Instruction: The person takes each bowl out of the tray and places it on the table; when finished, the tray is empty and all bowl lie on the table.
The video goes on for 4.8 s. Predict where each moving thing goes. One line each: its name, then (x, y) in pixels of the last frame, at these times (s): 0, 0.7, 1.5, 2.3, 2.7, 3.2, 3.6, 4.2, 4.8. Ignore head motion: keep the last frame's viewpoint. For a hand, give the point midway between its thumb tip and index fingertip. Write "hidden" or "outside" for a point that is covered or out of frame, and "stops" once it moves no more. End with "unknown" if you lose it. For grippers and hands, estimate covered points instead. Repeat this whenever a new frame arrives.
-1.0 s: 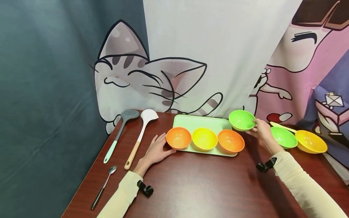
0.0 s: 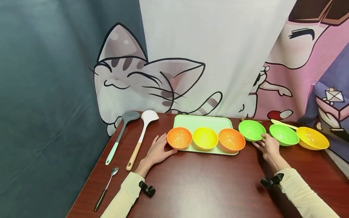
right hand: (262, 134) (269, 135) (273, 141) (263, 144) (253, 143) (244, 138) stops

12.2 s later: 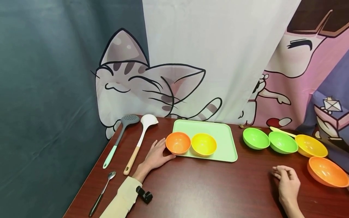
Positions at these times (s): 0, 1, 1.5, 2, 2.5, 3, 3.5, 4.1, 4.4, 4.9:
yellow plastic bowl: (203, 145) (203, 145) (203, 145) (204, 145) (205, 146) (206, 150) (214, 154) (237, 160) (251, 161) (263, 163)
right hand: (280, 166) (227, 146) (216, 141) (214, 142) (216, 143) (218, 145) (227, 149) (252, 157) (266, 160) (281, 165)

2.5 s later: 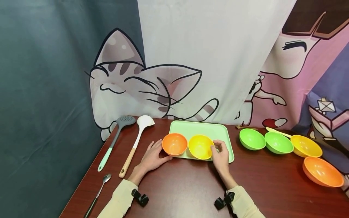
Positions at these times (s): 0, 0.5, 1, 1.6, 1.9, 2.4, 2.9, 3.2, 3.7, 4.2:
yellow plastic bowl: (201, 147) (202, 151) (211, 155) (234, 160) (247, 162) (259, 164) (276, 165) (283, 166) (287, 165) (289, 165)
right hand: (213, 144) (214, 146) (224, 150) (249, 157) (262, 160) (277, 166) (293, 172) (300, 175) (303, 176) (308, 176)

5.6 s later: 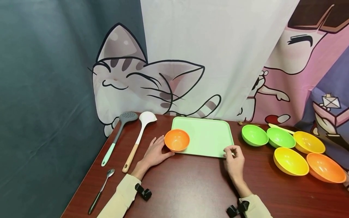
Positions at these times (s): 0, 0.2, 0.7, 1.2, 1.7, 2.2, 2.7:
orange plastic bowl: (177, 140) (177, 140) (177, 140) (177, 141) (180, 144) (198, 151) hidden
right hand: (228, 149) (216, 145) (197, 139) (187, 138) (191, 140) (210, 147) unknown

